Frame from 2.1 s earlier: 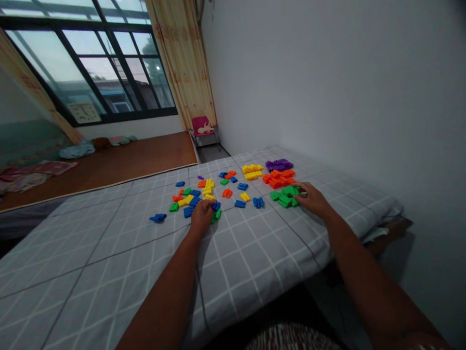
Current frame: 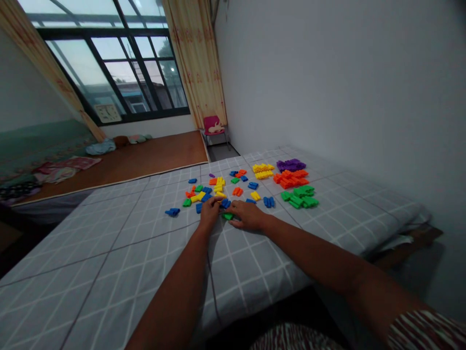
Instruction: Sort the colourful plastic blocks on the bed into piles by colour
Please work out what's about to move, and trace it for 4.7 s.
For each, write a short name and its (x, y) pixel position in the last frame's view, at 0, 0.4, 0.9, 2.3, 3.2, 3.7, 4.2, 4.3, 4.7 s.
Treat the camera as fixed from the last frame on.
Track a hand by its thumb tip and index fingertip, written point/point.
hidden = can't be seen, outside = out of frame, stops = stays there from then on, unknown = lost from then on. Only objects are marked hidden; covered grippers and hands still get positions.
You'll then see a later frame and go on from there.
narrow green block: (228, 217) (230, 219) (236, 209) (240, 211) stops
green block: (187, 203) (187, 203) (187, 203) (187, 203) hidden hidden (221, 204) (222, 205) (225, 209)
green block: (199, 189) (199, 189) (199, 189) (199, 189) (204, 195) (300, 188) hidden hidden hidden
left hand: (219, 204)/(223, 199) (220, 203)/(224, 200) (221, 203)/(225, 200) (223, 205)/(229, 202) (194, 206)/(194, 202) (204, 194)/(203, 191) (226, 208)/(226, 199) (227, 209)/(226, 199) (215, 203)/(219, 199)
right hand: (231, 224)/(226, 215) (231, 227)/(229, 217) (304, 197)/(299, 189) (238, 211)/(232, 209) (207, 198)/(200, 194) (299, 196)/(292, 186) (306, 194)/(297, 187) (277, 196)/(268, 191) (238, 185)/(233, 181)

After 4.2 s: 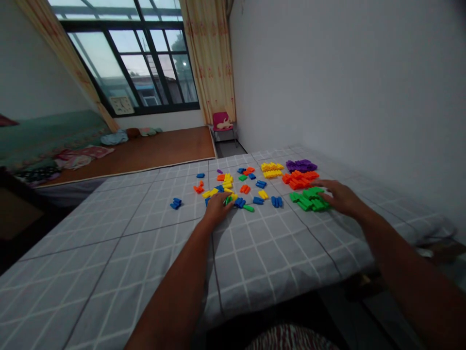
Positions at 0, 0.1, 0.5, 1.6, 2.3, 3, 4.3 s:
narrow green block: (249, 208) (249, 208) (249, 208) (249, 208) (249, 208) (293, 202) hidden
green block: (229, 200) (229, 201) (232, 205) (232, 205) (232, 205) (232, 205) (301, 195)
green block: (242, 178) (242, 178) (242, 178) (317, 197) hidden hidden hidden
left hand: (233, 204)/(234, 196) (234, 205)/(233, 196) (223, 199)/(227, 195) (224, 201)/(228, 199) stops
right hand: (317, 196)/(307, 188) (287, 196)/(277, 191) (245, 183)/(241, 178) (320, 200)/(312, 192) (265, 208)/(260, 205) (292, 203)/(289, 201) (299, 200)/(289, 191)

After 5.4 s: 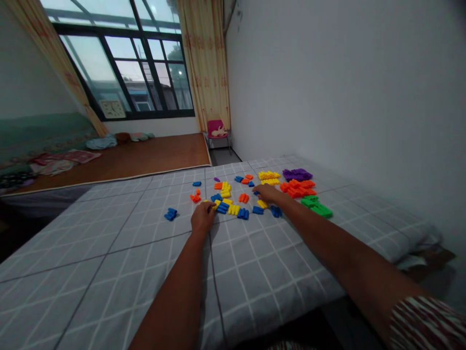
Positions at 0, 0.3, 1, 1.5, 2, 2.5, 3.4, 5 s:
blue block: (256, 192) (260, 196) (261, 196) (263, 198) (271, 196) (266, 196) stops
yellow block: (262, 204) (262, 204) (262, 204) (262, 204) (262, 204) (256, 208) (234, 209) hidden
orange block: (243, 197) (243, 197) (243, 197) (243, 197) (243, 197) (243, 197) (224, 207) (217, 206)
orange block: (248, 179) (248, 179) (248, 179) (248, 179) (248, 179) (248, 179) (233, 202) (231, 202)
left hand: (211, 209)/(215, 205) (214, 206)/(219, 201) (227, 211)/(229, 211) (231, 212)/(232, 205) (231, 214)/(231, 209) (220, 211)/(217, 209) (213, 207)/(213, 201) (212, 214)/(215, 211)
right hand: (255, 196)/(255, 190) (261, 193)/(260, 189) (264, 194)/(258, 189) (266, 203)/(259, 197) (272, 201)/(265, 194) (252, 217)/(247, 194) (230, 192)/(225, 193) (258, 196)/(255, 188)

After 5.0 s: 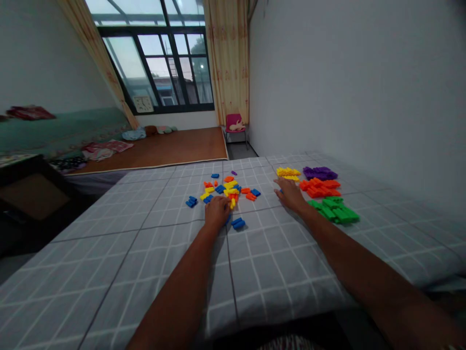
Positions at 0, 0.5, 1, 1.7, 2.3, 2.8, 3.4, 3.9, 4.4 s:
blue block: (256, 193) (260, 196) (272, 194) (294, 191) (294, 191) hidden hidden hidden hidden
blue block: (238, 224) (238, 224) (238, 224) (238, 222) (265, 201) hidden hidden hidden hidden
blue block: hidden hidden hidden hidden hidden hidden hidden (235, 195) (285, 190)
left hand: (228, 205)/(231, 202) (226, 205)/(228, 204) (226, 204)/(227, 203) (225, 205)/(228, 203) (225, 204)/(229, 203) (219, 197)/(222, 193) (195, 200)/(199, 192) (204, 199)/(208, 193) (206, 199)/(211, 194)
right hand: (275, 191)/(272, 183) (263, 199)/(257, 193) unknown

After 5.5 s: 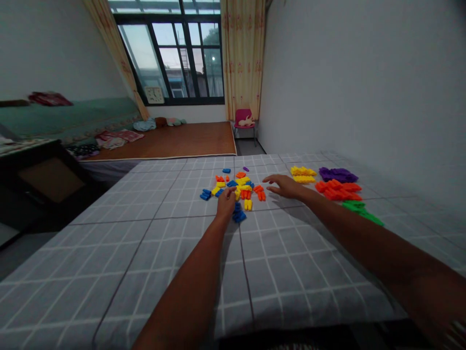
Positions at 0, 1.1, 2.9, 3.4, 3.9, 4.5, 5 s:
yellow block: (243, 181) (244, 184) (304, 158) hidden hidden hidden hidden
yellow block: hidden hidden hidden hidden (230, 186) (229, 187) (245, 187)
left hand: (233, 193)/(237, 188) (222, 193)/(228, 191) (226, 193)/(230, 192) (223, 194)/(227, 191) (231, 188)/(229, 182) (226, 186)/(222, 186) (236, 190)/(235, 188)
right hand: (270, 188)/(264, 181) (244, 192)/(244, 188) (299, 159)/(302, 160) (236, 185)/(234, 181) (230, 190)/(229, 185) (241, 189)/(241, 188) (245, 193)/(240, 183)

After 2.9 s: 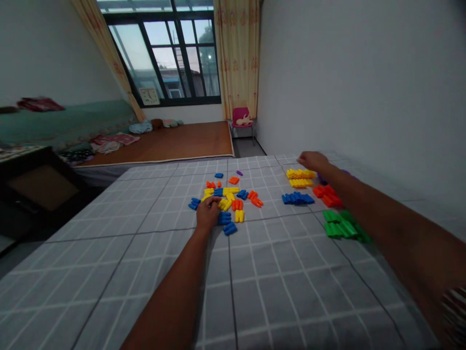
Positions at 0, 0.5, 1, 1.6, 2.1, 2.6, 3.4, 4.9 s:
orange block: (237, 204) (237, 204) (237, 204) (237, 204) (237, 204) (237, 204) (237, 204) (349, 186)
yellow block: hidden hidden (217, 198) (216, 199) (233, 198) (264, 192) (306, 183) hidden
left hand: (215, 203)/(221, 201) (212, 203)/(217, 200) (220, 198)/(219, 191) (214, 196)/(212, 196) (225, 201)/(224, 197) (225, 200)/(224, 197) (210, 198)/(211, 194) (220, 200)/(219, 199)
right hand: (295, 162)/(298, 163) (228, 192)/(226, 188) (219, 200)/(219, 194) (231, 199)/(232, 197) (235, 202)/(230, 192) unknown

